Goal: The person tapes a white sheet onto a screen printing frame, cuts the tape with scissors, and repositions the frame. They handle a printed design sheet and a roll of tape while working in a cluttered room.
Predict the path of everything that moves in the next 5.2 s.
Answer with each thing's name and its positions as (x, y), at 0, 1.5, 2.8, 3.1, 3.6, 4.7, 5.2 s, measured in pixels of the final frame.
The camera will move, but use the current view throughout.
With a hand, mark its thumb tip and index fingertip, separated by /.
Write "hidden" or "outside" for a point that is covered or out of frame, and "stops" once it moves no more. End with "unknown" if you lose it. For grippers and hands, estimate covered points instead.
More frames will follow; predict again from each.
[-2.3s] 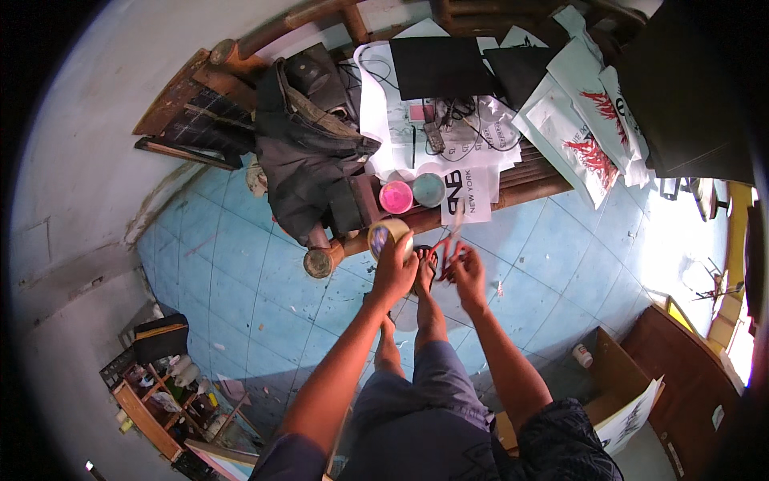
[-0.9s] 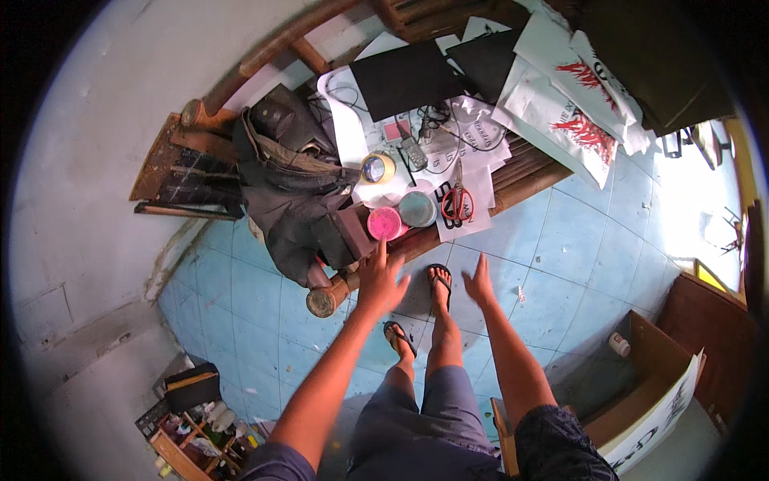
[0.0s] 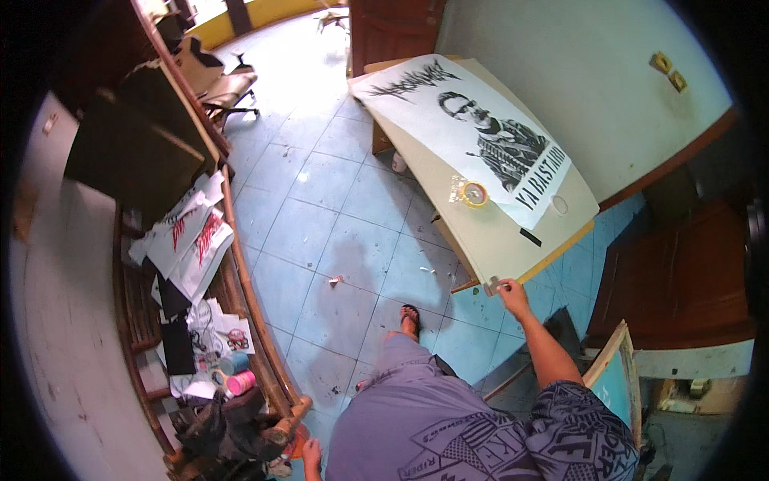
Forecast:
thin white tape roll: (560, 206) (540, 232) (183, 367) (183, 367) hidden hidden hidden
yellow roll of clear tape: (475, 194) (475, 194) (475, 194) (475, 194) (475, 194) (213, 359) (200, 378)
left hand: (318, 439)/(317, 438) (356, 320)/(351, 317) (226, 379)/(240, 386) (332, 369)/(327, 380) (301, 359)/(301, 361) (219, 378)/(228, 365) (341, 355)/(341, 360)
right hand: (494, 288)/(498, 282) (528, 255)/(532, 249) (409, 293)/(397, 272) (479, 278)/(480, 260) (498, 197)/(507, 187) (384, 264)/(357, 222) (493, 224)/(505, 209)

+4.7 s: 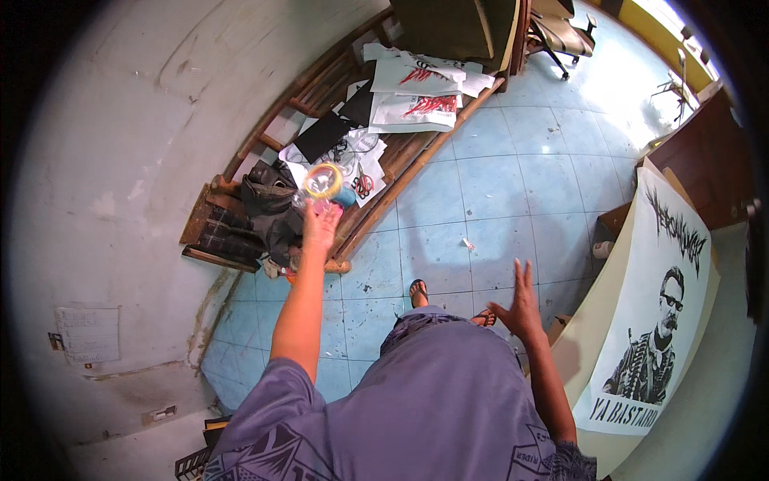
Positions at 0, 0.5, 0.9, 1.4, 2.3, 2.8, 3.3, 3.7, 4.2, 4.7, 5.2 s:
yellow roll of clear tape: (322, 182) (301, 174) (290, 170) (290, 170) (290, 170) (290, 170) (290, 170) (290, 170) (290, 170) hidden hidden
printed YA BASTARD design sheet: (655, 313) (655, 313) (650, 314) (643, 303) (579, 218) (427, 107) (421, 138) (419, 126) (446, 138) (446, 138) hidden
left hand: (307, 201)/(325, 200) (393, 292)/(390, 292) (386, 259)/(383, 257) (406, 296)/(400, 288) (462, 158)/(465, 163) (305, 70)/(308, 75) (335, 68)/(332, 67) (322, 96)/(308, 89) (416, 240)/(417, 231) (526, 210)/(525, 203) (639, 274)/(630, 267)
right hand: (491, 306)/(520, 260) (568, 381)/(586, 386) (582, 379)/(600, 392) (575, 398)/(571, 423) (459, 189)/(456, 188) (452, 251)/(463, 248) (529, 303)/(544, 297) (522, 305)/(537, 302) (496, 346)/(510, 349) (506, 416)/(505, 420) (543, 445)/(538, 433)

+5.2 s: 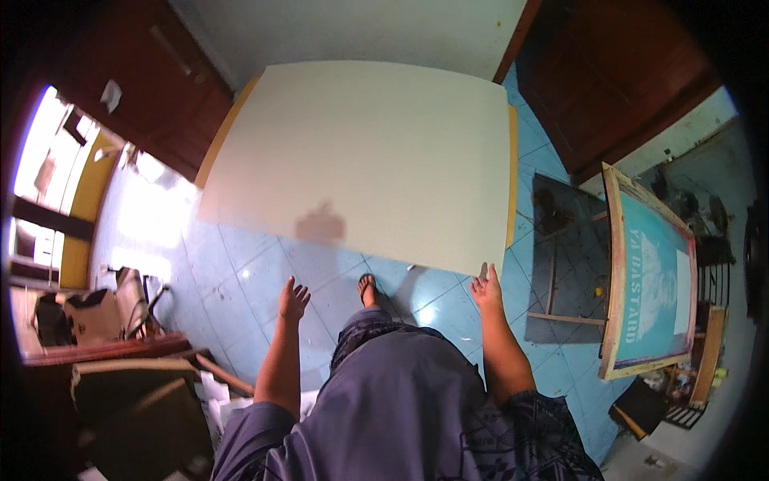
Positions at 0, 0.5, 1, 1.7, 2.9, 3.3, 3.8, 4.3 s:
large cream board: (367, 156) (388, 157) (400, 148) stops
wooden screen printing frame with teal mesh: (651, 274) (651, 274) (651, 274) (671, 284) (718, 272) (704, 215) (677, 158) (683, 157)
left hand: (289, 277)/(291, 279) (293, 242)/(297, 241) (320, 245)/(309, 239) (506, 276)/(511, 268) (670, 259)/(684, 240) (698, 204)/(697, 184) (692, 119)/(685, 112) (680, 91)/(673, 86)
right hand: (490, 263)/(483, 267) (479, 277)/(488, 281) (563, 379)/(551, 383) (598, 365)/(589, 368) (723, 337)/(719, 331) (729, 298)/(733, 285) (610, 394)/(610, 397) (584, 361)/(602, 362)

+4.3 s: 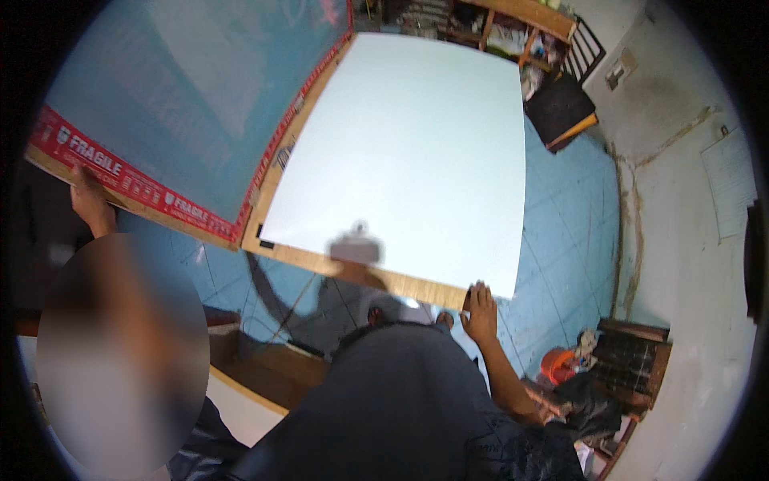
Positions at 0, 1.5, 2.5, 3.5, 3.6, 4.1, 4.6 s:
wooden screen printing frame with teal mesh: (198, 96) (170, 154) (170, 154) (170, 154) (170, 154) (175, 101) (180, 91)
large blank white sheet: (408, 162) (406, 166) (403, 164) (422, 162) (427, 164) (423, 160) (431, 153)
left hand: (76, 169)/(83, 163) (205, 235)/(177, 225) (318, 266)/(300, 244) (292, 264)/(287, 242) (282, 253)/(275, 231) (97, 215)/(108, 194) (113, 211)/(121, 184)
right hand: (463, 314)/(476, 285) (495, 317)/(502, 305) (483, 319)/(500, 297) (476, 319)/(501, 294) (472, 317)/(496, 297) (477, 317)/(496, 292) (478, 327)/(502, 299)

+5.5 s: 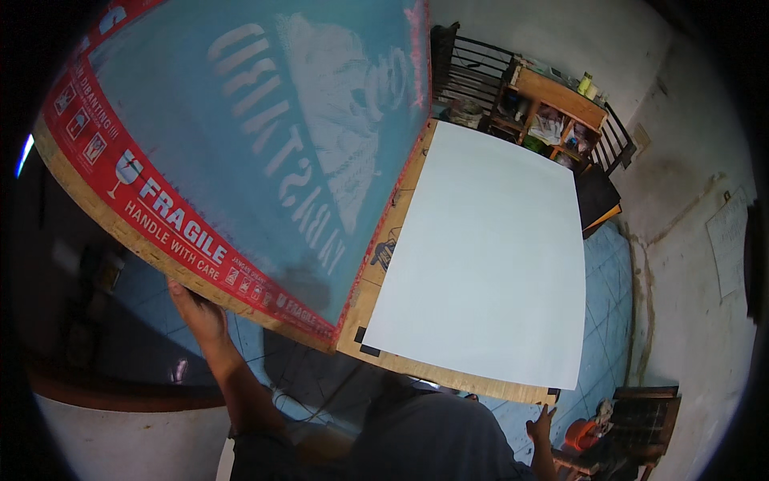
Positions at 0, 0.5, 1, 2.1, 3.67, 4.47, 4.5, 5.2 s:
wooden screen printing frame with teal mesh: (270, 144) (271, 136) (403, 119) stops
left hand: (165, 284)/(177, 247) (158, 277)/(167, 252) (515, 335)/(500, 311) (599, 282)/(588, 267) (573, 185)/(567, 188) (528, 143)/(520, 144) (520, 140)/(512, 140) (471, 140)/(462, 144)
right hand: (528, 425)/(548, 405) (539, 431)/(556, 413) (576, 438)/(586, 428) (621, 384)/(621, 385) (557, 158)/(553, 159) (465, 126)/(460, 126) (459, 126)/(454, 126) (446, 141)/(441, 138)

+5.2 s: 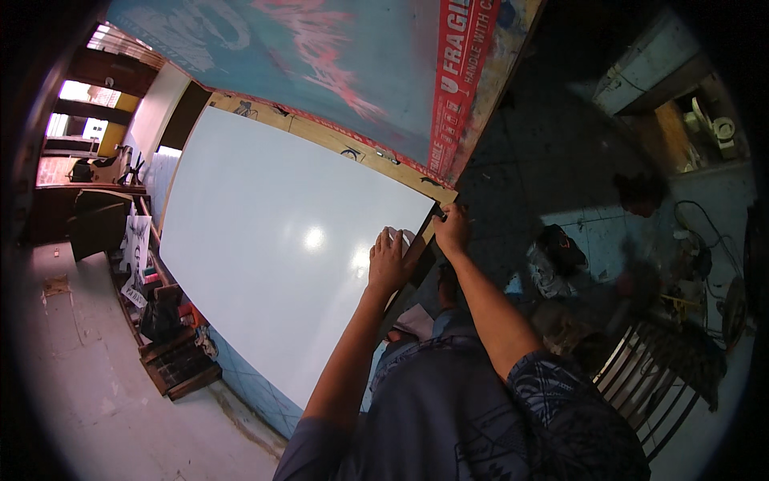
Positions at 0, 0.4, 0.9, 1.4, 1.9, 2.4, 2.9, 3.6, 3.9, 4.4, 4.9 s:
right hand: (434, 215)/(444, 210) (438, 210)/(441, 196) (437, 211)/(437, 198) (437, 210)/(432, 200) (438, 211)/(436, 197) (437, 209)/(437, 201) (440, 198)/(438, 197) stops

